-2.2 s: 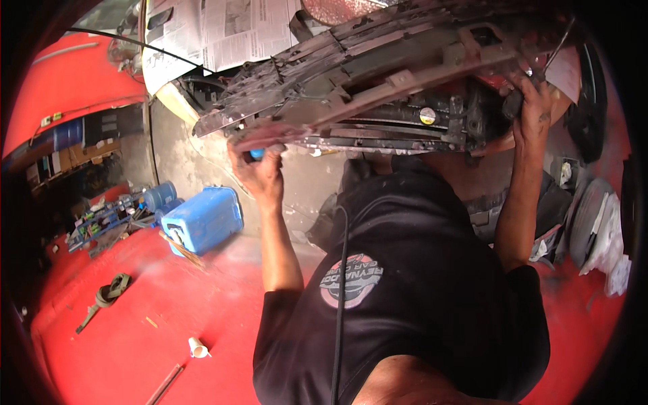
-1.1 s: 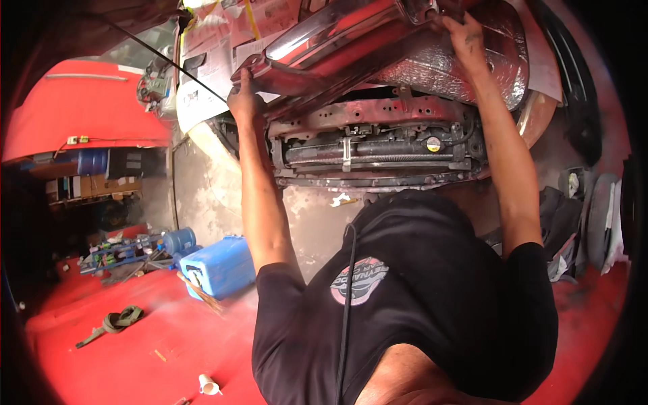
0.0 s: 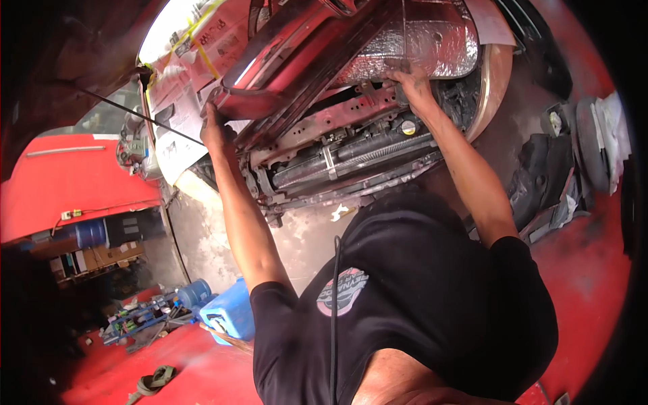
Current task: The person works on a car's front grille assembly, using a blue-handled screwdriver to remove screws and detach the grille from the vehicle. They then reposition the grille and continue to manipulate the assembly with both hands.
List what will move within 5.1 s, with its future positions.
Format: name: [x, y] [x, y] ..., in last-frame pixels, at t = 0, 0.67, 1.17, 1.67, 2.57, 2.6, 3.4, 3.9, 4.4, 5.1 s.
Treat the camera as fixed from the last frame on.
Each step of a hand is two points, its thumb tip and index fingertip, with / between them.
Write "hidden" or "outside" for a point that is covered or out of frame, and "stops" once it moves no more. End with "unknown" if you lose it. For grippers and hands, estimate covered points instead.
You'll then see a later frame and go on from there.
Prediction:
black plastic car grille assembly: [314, 56] [305, 61] [343, 83] [361, 97] [357, 101] [358, 101] [368, 100] [367, 96] [350, 101] [327, 114]
blue-handled screwdriver: hidden hidden [267, 170] [304, 202] [302, 161] [302, 161] [295, 155] [295, 154] [302, 153] [308, 149]
long black-handled screwdriver: [405, 46] [413, 55] [452, 51] [444, 68] [419, 56] [418, 56] [410, 64] [403, 67] [411, 101] [388, 93]
left hand: [208, 103]/[220, 113] [205, 103]/[219, 110] [279, 153]/[265, 151] [314, 189]/[297, 178] [314, 158]/[307, 143] [315, 157]/[308, 142] [308, 151]/[307, 148] [308, 150]/[307, 146] [314, 144]/[313, 144] [319, 146]/[308, 132]
right hand: [392, 72]/[388, 65] [399, 77]/[395, 70] [441, 50]/[435, 45] [428, 89]/[425, 81] [423, 96]/[419, 82] [422, 95]/[418, 82] [421, 93]/[413, 81] [424, 91]/[419, 75] [448, 95]/[421, 84] [424, 63]/[381, 72]

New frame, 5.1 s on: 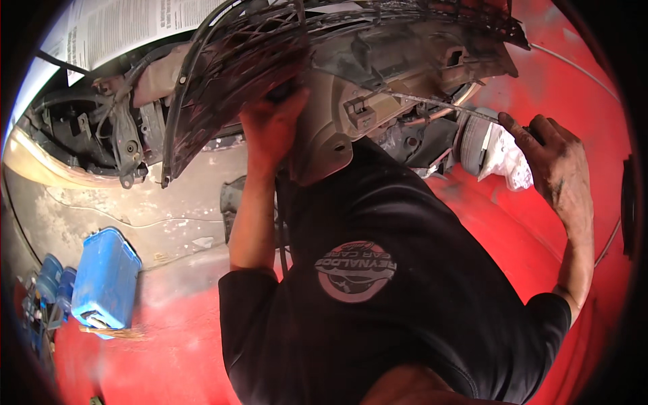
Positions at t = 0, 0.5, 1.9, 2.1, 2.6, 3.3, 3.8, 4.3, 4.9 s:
black plastic car grille assembly: [354, 56] [348, 57] [369, 60] [360, 60] [348, 64] [351, 61] [376, 55] [368, 46] [340, 43]
blue-handled screwdriver: [280, 91] [282, 88] hidden hidden hidden hidden [248, 89] [239, 94] [221, 97]
long black-handled screwdriver: [471, 111] [474, 110] [432, 100] [420, 94] [418, 98] [422, 94] [442, 89] [489, 93] [464, 87]
left hand: [304, 93]/[295, 63] [303, 86]/[297, 87] [268, 92]/[257, 82] [275, 90]/[258, 79] [263, 94]/[253, 88] [264, 95]/[250, 92] [277, 87]/[264, 88] [269, 89]/[244, 83] [247, 94]/[227, 96]
right hand: [533, 151]/[504, 113] [542, 152]/[509, 109] [466, 120]/[453, 101] [455, 112]/[443, 93] [443, 112]/[431, 96] [451, 108]/[439, 92] [475, 103]/[462, 89] [507, 117]/[501, 96] [479, 104]/[476, 90]

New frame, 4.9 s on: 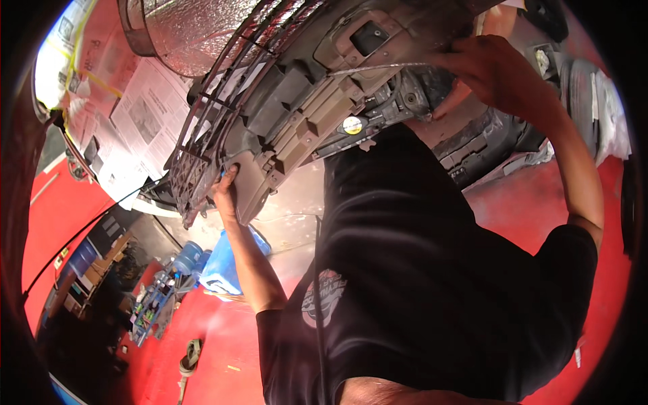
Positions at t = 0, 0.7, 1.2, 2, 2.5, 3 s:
black plastic car grille assembly: [309, 73] [309, 75] [308, 77] [320, 46] [329, 42] [326, 35]
long black-handled screwdriver: [410, 65] [393, 38] [383, 38] [505, 14] [510, 7] outside
left hand: [233, 167]/[234, 164] [235, 166]/[234, 160] [240, 163]/[234, 158] [230, 165]/[232, 166] [230, 162]/[235, 159] [283, 177]/[284, 167]
right hand: [460, 72]/[436, 56] [449, 35]/[418, 30] [430, 18]/[411, 10] [547, 40]/[528, 19] [550, 27]/[522, 4] [505, 9]/outside

